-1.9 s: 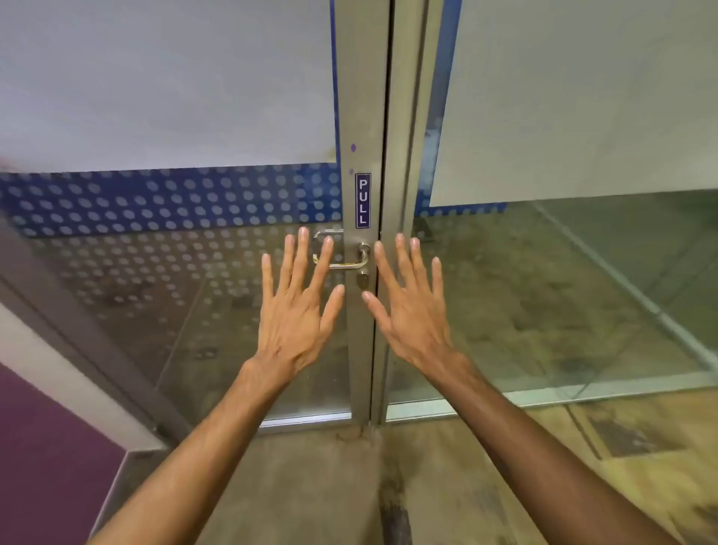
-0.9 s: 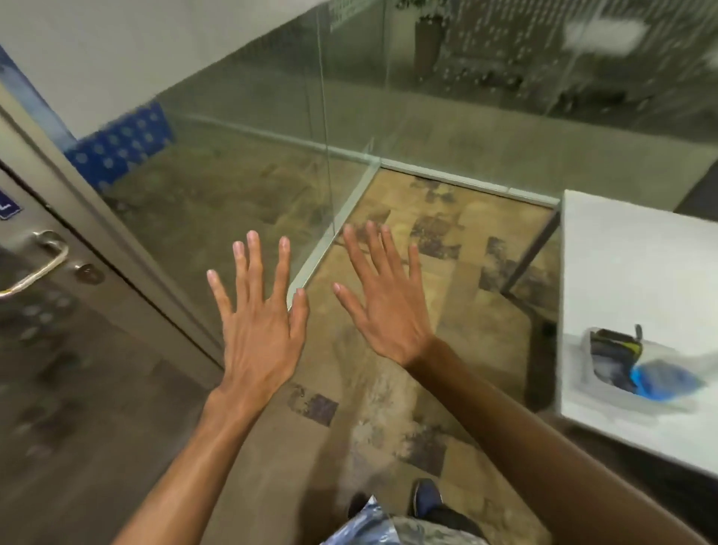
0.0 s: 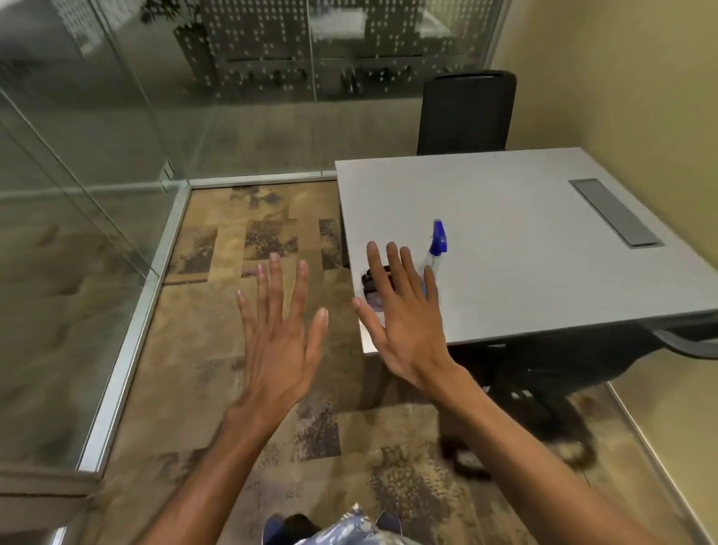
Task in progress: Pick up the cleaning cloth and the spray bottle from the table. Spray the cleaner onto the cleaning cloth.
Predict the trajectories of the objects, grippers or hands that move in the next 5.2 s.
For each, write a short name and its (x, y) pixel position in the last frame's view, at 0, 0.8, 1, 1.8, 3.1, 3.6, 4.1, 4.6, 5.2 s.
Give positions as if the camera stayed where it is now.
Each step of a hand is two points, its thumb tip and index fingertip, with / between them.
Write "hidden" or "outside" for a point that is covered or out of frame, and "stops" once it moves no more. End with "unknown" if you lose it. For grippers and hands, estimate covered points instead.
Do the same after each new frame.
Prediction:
grey and yellow cleaning cloth: (374, 288) (374, 288) (374, 288) (387, 288) (387, 285) (391, 271) (388, 249) (376, 253) (382, 258)
left hand: (320, 312)/(296, 263) (386, 278)/(371, 239) (383, 277)/(373, 250) (372, 280)/(372, 270) (370, 273)/(367, 266) (369, 266)/(370, 273) (387, 244)/(393, 254) (376, 242)/(373, 244) (381, 246)/(376, 251)
right hand: (360, 295)/(378, 245) (409, 276)/(417, 266) (400, 281)/(409, 275) (395, 299)/(400, 298) (392, 292)/(398, 290) (393, 278)/(395, 264) (401, 248)/(399, 242) (423, 259)/(445, 244) (423, 243)/(430, 234)

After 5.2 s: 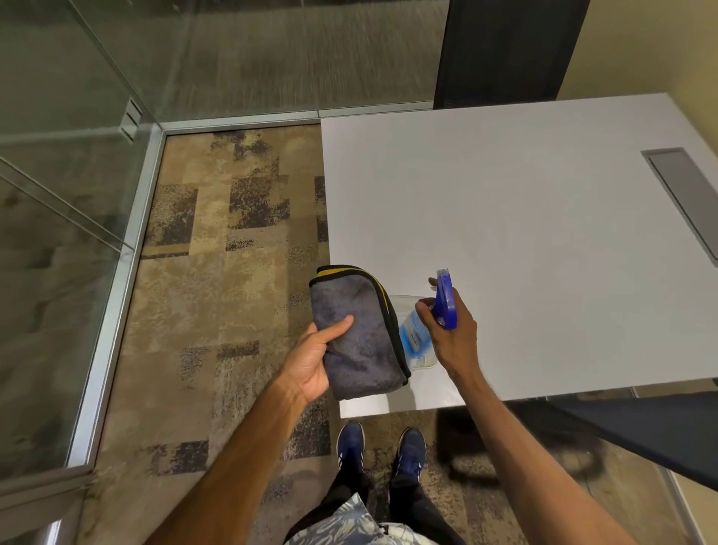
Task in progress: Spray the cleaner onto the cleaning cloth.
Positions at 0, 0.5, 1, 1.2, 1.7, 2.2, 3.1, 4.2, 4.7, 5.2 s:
grey and yellow cleaning cloth: (358, 330) (356, 318) (371, 286) (379, 283) (378, 268) (378, 269) (379, 267) (328, 283) (332, 300) (338, 301)
blue spray bottle: (429, 324) (454, 298) (469, 320) (457, 343) (438, 378) (436, 381) (438, 402) (429, 316) (417, 319) (416, 320)
left hand: (354, 322)/(352, 309) (349, 303)/(357, 297) (350, 257)/(374, 260) (353, 248)/(380, 254) (356, 236)/(389, 242) (354, 238)/(384, 240) (352, 234)/(384, 235) (295, 252)/(328, 252) (301, 270)/(330, 271) (308, 270)/(335, 272)
right hand: (422, 305)/(434, 284) (449, 270)/(465, 244) (442, 258)/(441, 241) (421, 283)/(426, 279) (399, 313)/(407, 310) (405, 315)/(411, 315) (398, 332)/(409, 339) (424, 281)/(440, 265) (404, 298)/(419, 282) (412, 298)/(417, 283)

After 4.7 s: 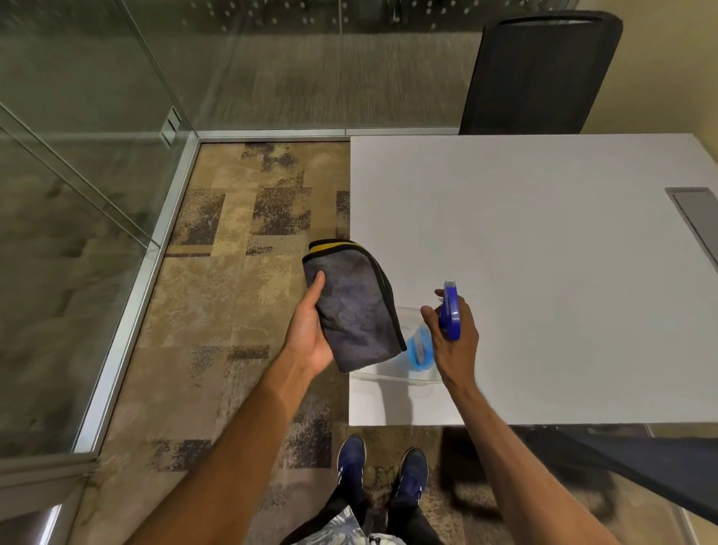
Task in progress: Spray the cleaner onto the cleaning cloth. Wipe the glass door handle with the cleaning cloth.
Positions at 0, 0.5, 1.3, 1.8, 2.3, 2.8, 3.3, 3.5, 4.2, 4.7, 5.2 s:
grey and yellow cleaning cloth: (355, 305) (360, 306) (372, 306) (381, 330) (327, 370) outside outside outside outside hidden hidden
left hand: (329, 273)/(355, 277) (334, 274)/(359, 279) (346, 274)/(370, 276) (353, 301)/(374, 296) (291, 342)/(303, 324) outside outside unknown
right hand: (424, 309)/(439, 295) (433, 308)/(437, 296) (418, 336)/(463, 293) (455, 383)/(479, 355) (367, 399)/(354, 375) outside outside unknown

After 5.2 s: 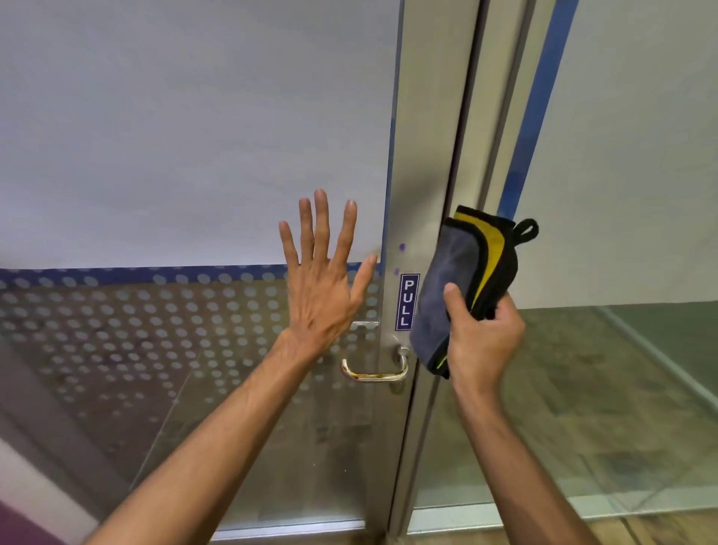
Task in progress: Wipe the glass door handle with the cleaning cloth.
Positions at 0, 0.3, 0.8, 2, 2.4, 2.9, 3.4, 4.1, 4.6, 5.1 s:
grey and yellow cleaning cloth: (463, 287) (443, 199) (406, 203) (443, 308) (417, 191) (398, 255) (389, 320) (459, 300) (408, 241) (404, 304)
left hand: (371, 252)/(344, 202) (359, 247)/(335, 202) (349, 244)/(330, 202) (344, 235)/(322, 197) stops
right hand: (449, 285)/(458, 285) (430, 239)/(446, 220) (410, 237)/(413, 207) (439, 303)/(446, 300) (419, 227)/(423, 197) (416, 298)/(406, 259) (410, 340)/(392, 320) (462, 296)/(471, 276) (420, 276)/(404, 233) (410, 329)/(391, 295)

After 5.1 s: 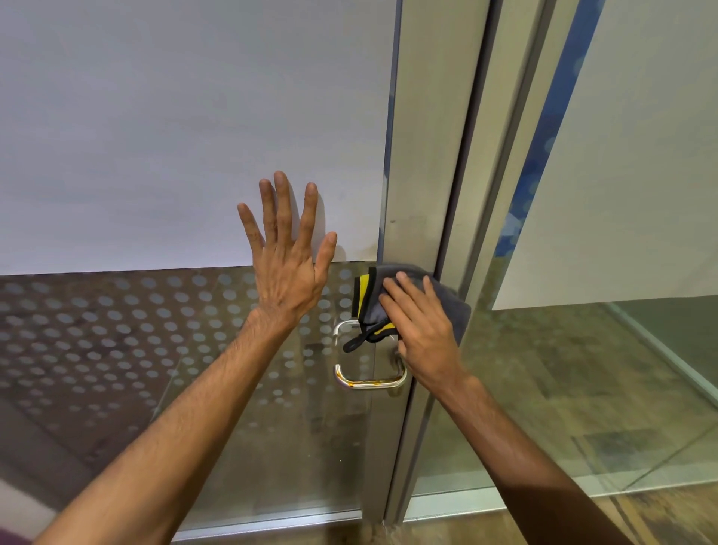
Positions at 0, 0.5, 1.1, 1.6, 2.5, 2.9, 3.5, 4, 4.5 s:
grey and yellow cleaning cloth: (404, 306) (399, 346) (418, 389) (412, 391) (406, 429) (417, 412) (433, 373) (391, 375) (380, 374)
left hand: (329, 228)/(303, 183) (330, 233)/(304, 185) (333, 232)/(306, 184) (392, 335)/(373, 316) (385, 366)/(379, 344) (373, 333)/(356, 309) (315, 272)/(278, 233) (311, 269)/(278, 233) (308, 268)/(276, 232)
right hand: (410, 333)/(389, 297) (406, 366)/(382, 339) (426, 368)/(413, 342) (418, 364)/(412, 353) (430, 387)/(385, 391) (414, 414)/(414, 382) (419, 405)/(430, 369) (407, 386)/(401, 363) (380, 366)/(384, 369)

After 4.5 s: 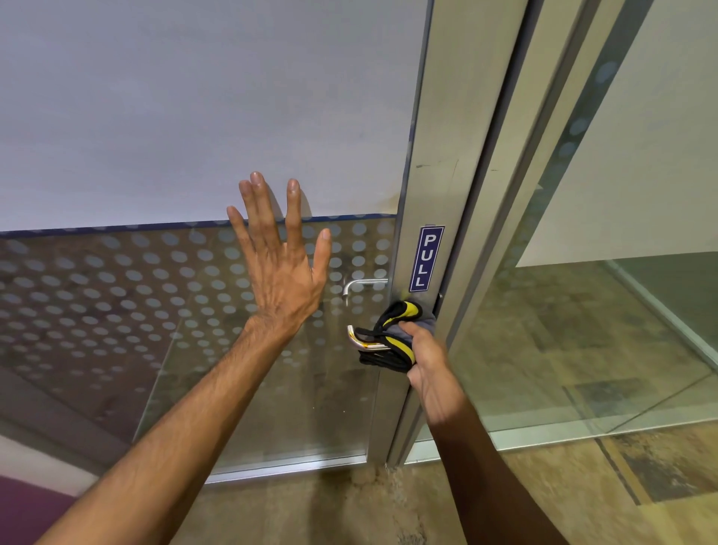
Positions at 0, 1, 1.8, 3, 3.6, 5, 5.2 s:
grey and yellow cleaning cloth: (395, 335) (366, 338) (319, 369) (374, 330) (381, 331) (429, 360) (409, 341)
right hand: (395, 327)/(398, 329) (371, 334)/(368, 340) (329, 364)/(321, 361) (329, 353)/(357, 324) (381, 354)/(364, 341) (442, 339)/(443, 339) (419, 318)/(415, 330)

